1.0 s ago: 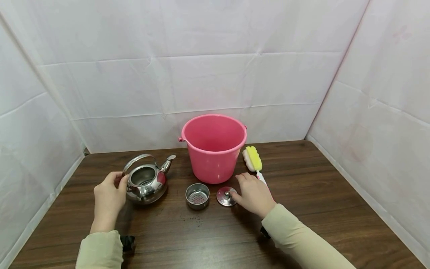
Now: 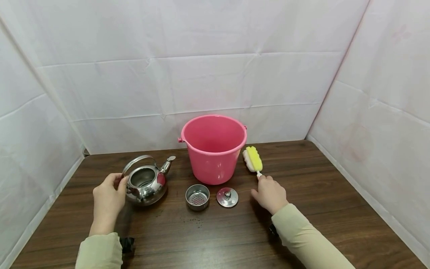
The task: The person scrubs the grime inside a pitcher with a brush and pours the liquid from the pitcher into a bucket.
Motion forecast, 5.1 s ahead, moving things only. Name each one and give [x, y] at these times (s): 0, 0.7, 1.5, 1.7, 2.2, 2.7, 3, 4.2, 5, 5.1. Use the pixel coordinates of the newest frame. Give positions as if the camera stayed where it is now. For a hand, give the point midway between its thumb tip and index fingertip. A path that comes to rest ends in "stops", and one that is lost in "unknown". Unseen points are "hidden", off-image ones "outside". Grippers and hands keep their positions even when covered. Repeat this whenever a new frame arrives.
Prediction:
yellow sponge brush with pink handle: [260, 176] [261, 178] [261, 179] [261, 179] [260, 173] [260, 167] [261, 164] [261, 154] [253, 150] [251, 150]
right hand: [258, 184] [265, 192] [265, 194] [265, 194] [264, 188] [264, 181] [263, 177] [261, 167] [254, 165] [252, 166]

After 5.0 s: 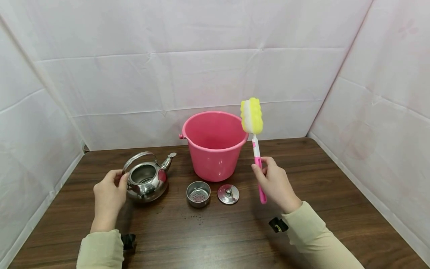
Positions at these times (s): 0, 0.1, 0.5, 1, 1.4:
yellow sponge brush with pink handle: [256, 147] [254, 147] [246, 149] [234, 152] [220, 156]
right hand: [255, 163] [254, 163] [247, 166] [239, 171] [230, 176]

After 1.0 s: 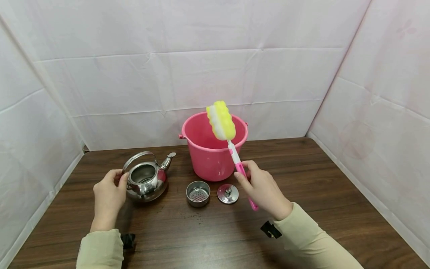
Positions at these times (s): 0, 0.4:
yellow sponge brush with pink handle: [233, 152] [219, 156]
right hand: [238, 170] [230, 175]

